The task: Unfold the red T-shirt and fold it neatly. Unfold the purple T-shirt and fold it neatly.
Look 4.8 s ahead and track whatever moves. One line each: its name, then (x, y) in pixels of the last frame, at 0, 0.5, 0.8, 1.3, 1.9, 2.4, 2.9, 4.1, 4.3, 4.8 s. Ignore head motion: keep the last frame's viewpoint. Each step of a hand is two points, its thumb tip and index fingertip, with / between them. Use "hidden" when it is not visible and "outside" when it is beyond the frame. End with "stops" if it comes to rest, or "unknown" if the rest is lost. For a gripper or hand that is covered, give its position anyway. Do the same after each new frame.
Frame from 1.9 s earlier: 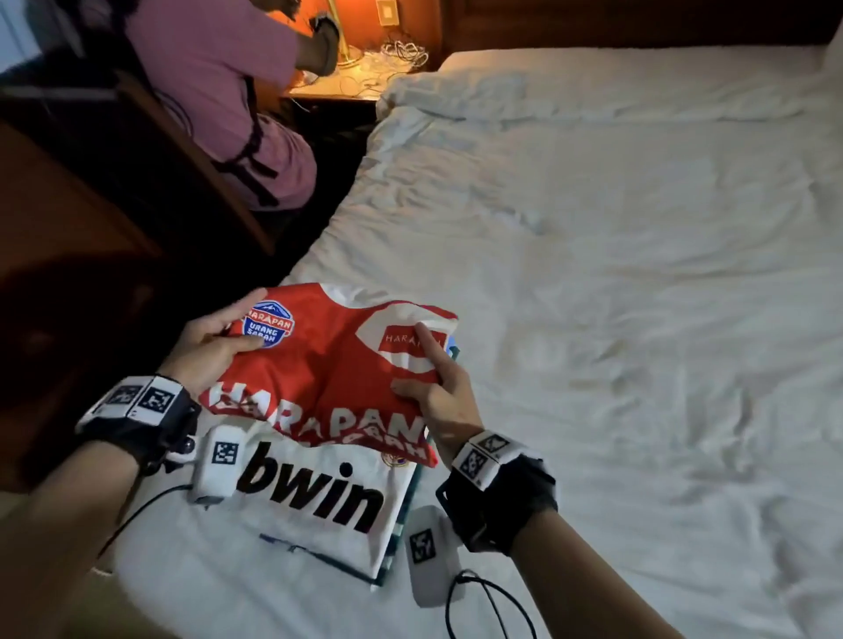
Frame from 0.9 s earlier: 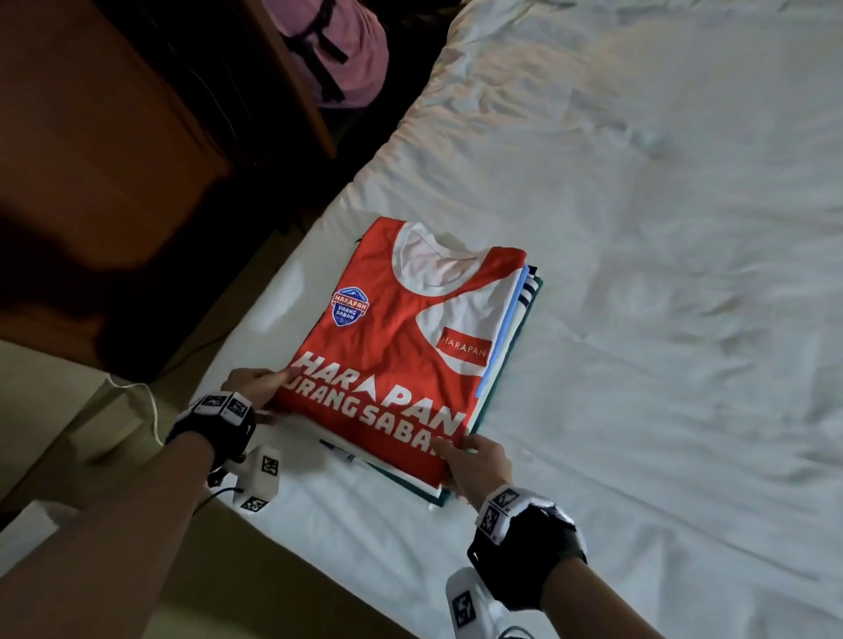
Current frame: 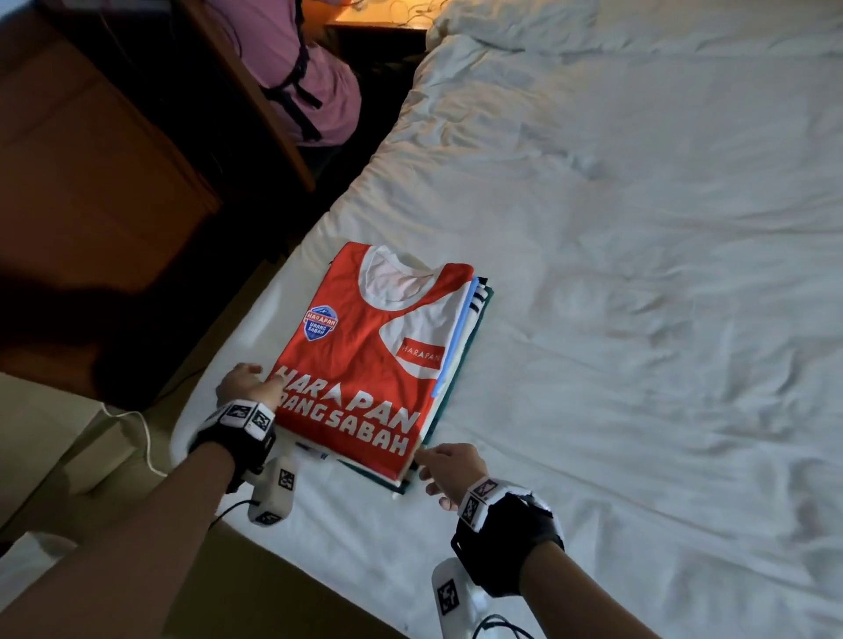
red and white T-shirt: (371, 353) (491, 287) stops
left hand: (284, 377)/(266, 376) outside outside outside unknown
right hand: (417, 452)/(416, 468) outside outside outside unknown

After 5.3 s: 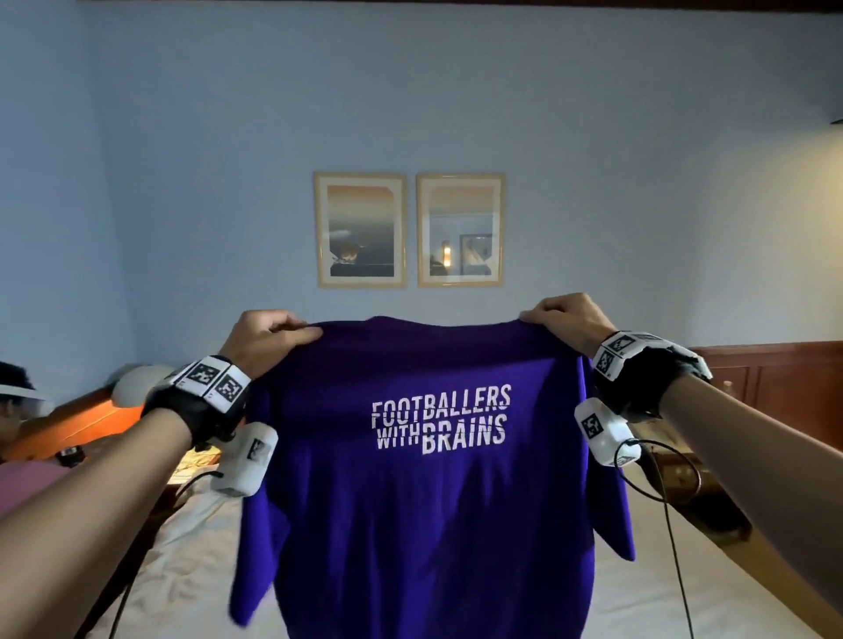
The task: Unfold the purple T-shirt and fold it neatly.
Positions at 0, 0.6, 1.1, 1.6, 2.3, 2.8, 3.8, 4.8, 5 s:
purple T-shirt: (435, 487) (428, 556) outside outside outside outside outside outside outside
left hand: (319, 330)/(313, 333) (304, 409)/(308, 401) (234, 440)/(244, 434) (489, 522)/(494, 520) outside outside outside outside outside
right hand: (519, 311)/(526, 325) (513, 356)/(521, 383) (384, 618)/outside outside outside outside (527, 632)/outside outside outside

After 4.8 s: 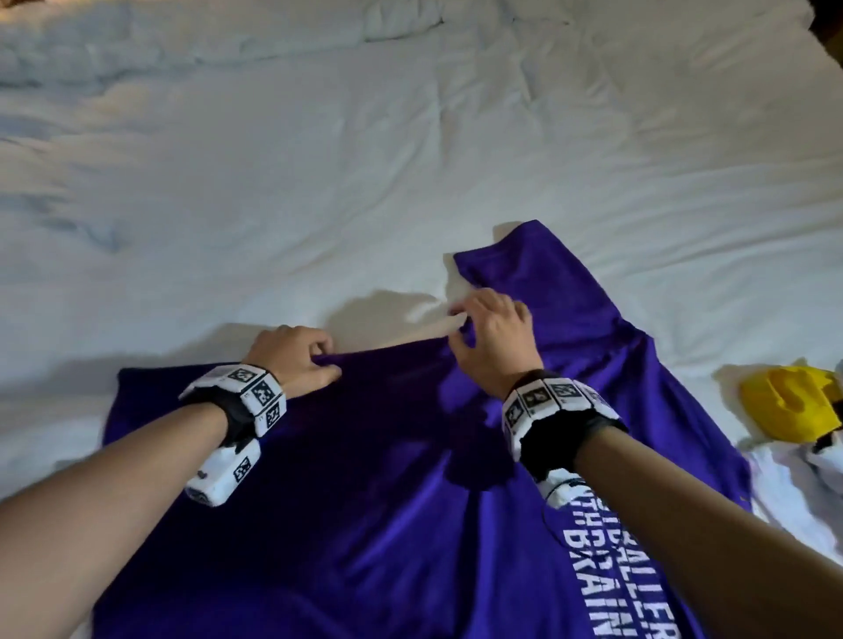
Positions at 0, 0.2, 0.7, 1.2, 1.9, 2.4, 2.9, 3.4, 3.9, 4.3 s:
purple T-shirt: (395, 514) (379, 539) (373, 515) (368, 546) (357, 616) outside outside (361, 604) (383, 621) (392, 628)
left hand: (340, 372)/(327, 368) (243, 387)/(244, 375) (161, 342)/(151, 347) (106, 497)/(96, 537) outside outside outside outside outside outside
right hand: (452, 330)/(454, 305) (343, 364)/(351, 343) (351, 325)/(345, 318) outside outside outside outside outside outside outside

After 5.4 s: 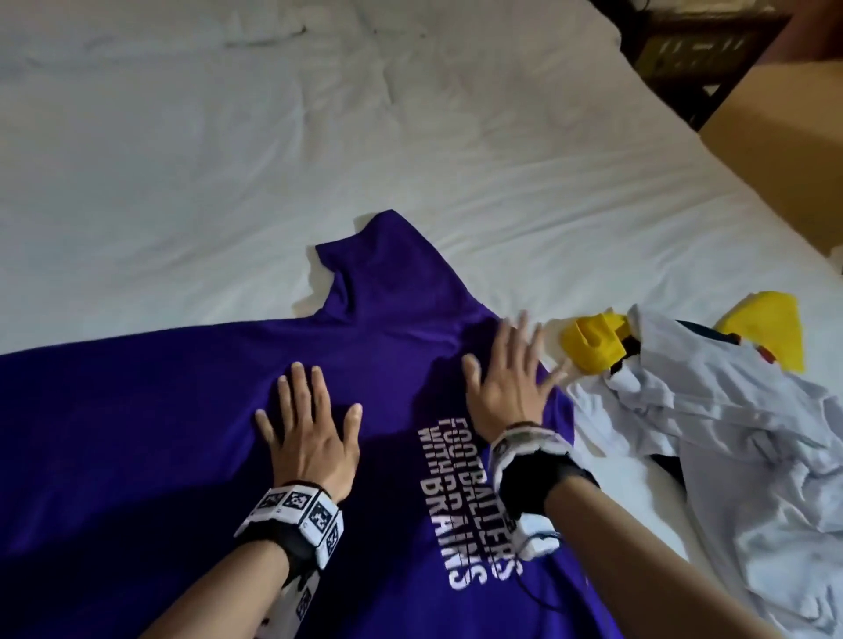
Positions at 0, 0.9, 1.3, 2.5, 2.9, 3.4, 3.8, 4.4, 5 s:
purple T-shirt: (270, 481) (307, 456) (312, 460) (264, 514) (262, 541) (248, 576) (241, 609) (240, 606) (244, 590)
left hand: (353, 407)/(317, 376) (331, 252)/(323, 253) (327, 249)/(322, 243) (393, 477)/(361, 429) (438, 574)/(395, 508) outside outside outside outside
right hand: (468, 356)/(501, 318) (428, 223)/(431, 231) (436, 225)/(432, 216) (442, 457)/(457, 398) (492, 550)/(512, 481) outside outside outside outside

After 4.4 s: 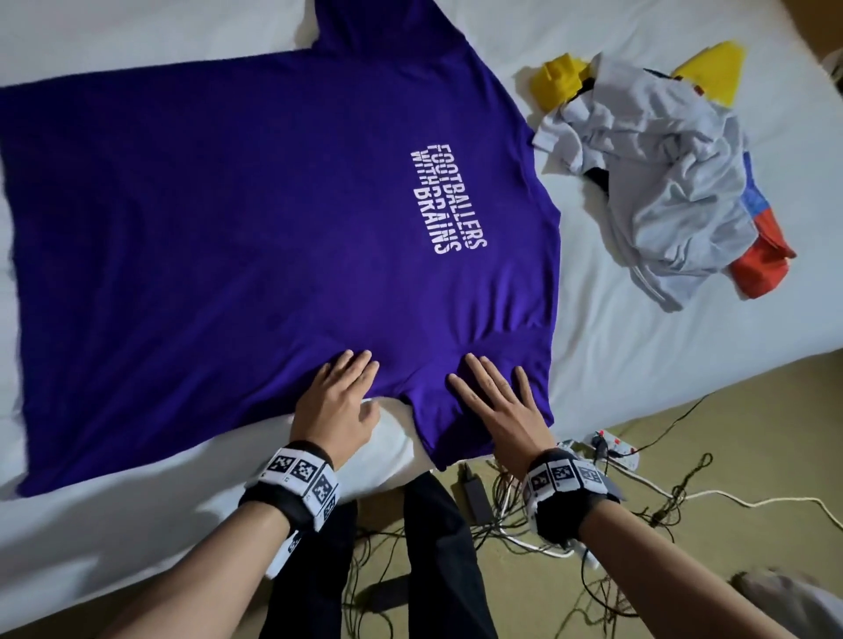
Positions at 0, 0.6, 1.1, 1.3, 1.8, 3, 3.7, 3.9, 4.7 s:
purple T-shirt: (290, 237) (290, 233) (273, 218) (278, 207) (278, 208) (261, 207) (264, 205) (274, 209) (292, 204)
left hand: (370, 403)/(373, 374) (362, 400)/(372, 378) (358, 312)/(353, 311) (354, 270)/(346, 268) (337, 284)/(327, 267) (5, 319)/(1, 350) (145, 286)/(133, 261) (191, 290)/(179, 272) (379, 257)/(373, 256)
right hand: (505, 430)/(453, 376) (511, 429)/(469, 368) (509, 270)/(494, 255) (477, 209)/(462, 193) (426, 287)/(423, 238) (255, 254)/(272, 259) (304, 263)/(305, 249) (323, 244)/(316, 227) (478, 223)/(492, 172)

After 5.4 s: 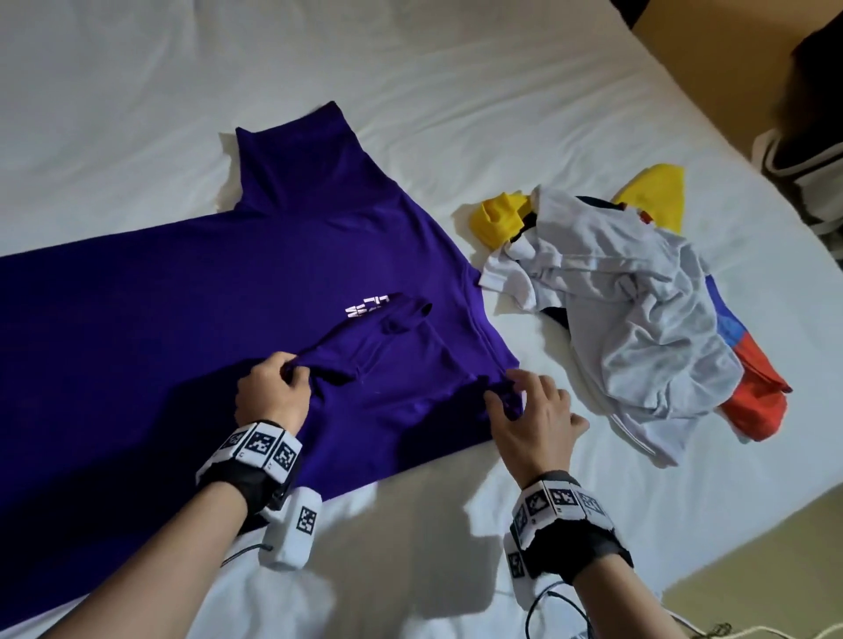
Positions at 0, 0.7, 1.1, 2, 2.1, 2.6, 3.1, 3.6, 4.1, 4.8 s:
purple T-shirt: (217, 382) (195, 388) (204, 386) (207, 382) (209, 379) (211, 376) (170, 388) (217, 372) (204, 370) (227, 410)
left hand: (298, 366)/(296, 362) (299, 346)/(300, 338) (333, 461)/(337, 400) (59, 491)/(74, 488) (63, 481)/(64, 471) outside (103, 330)/(92, 306) (187, 237)/(188, 212) (172, 229)/(175, 221) (262, 349)/(268, 331)
right hand: (492, 391)/(502, 377) (426, 310)/(409, 298) (428, 446)/(409, 401) (207, 431)/(210, 417) (211, 428)/(209, 410) (165, 517)/(192, 460) (240, 305)/(236, 258) (286, 164)/(266, 121) (335, 124)/(325, 122) (385, 378)/(385, 359)

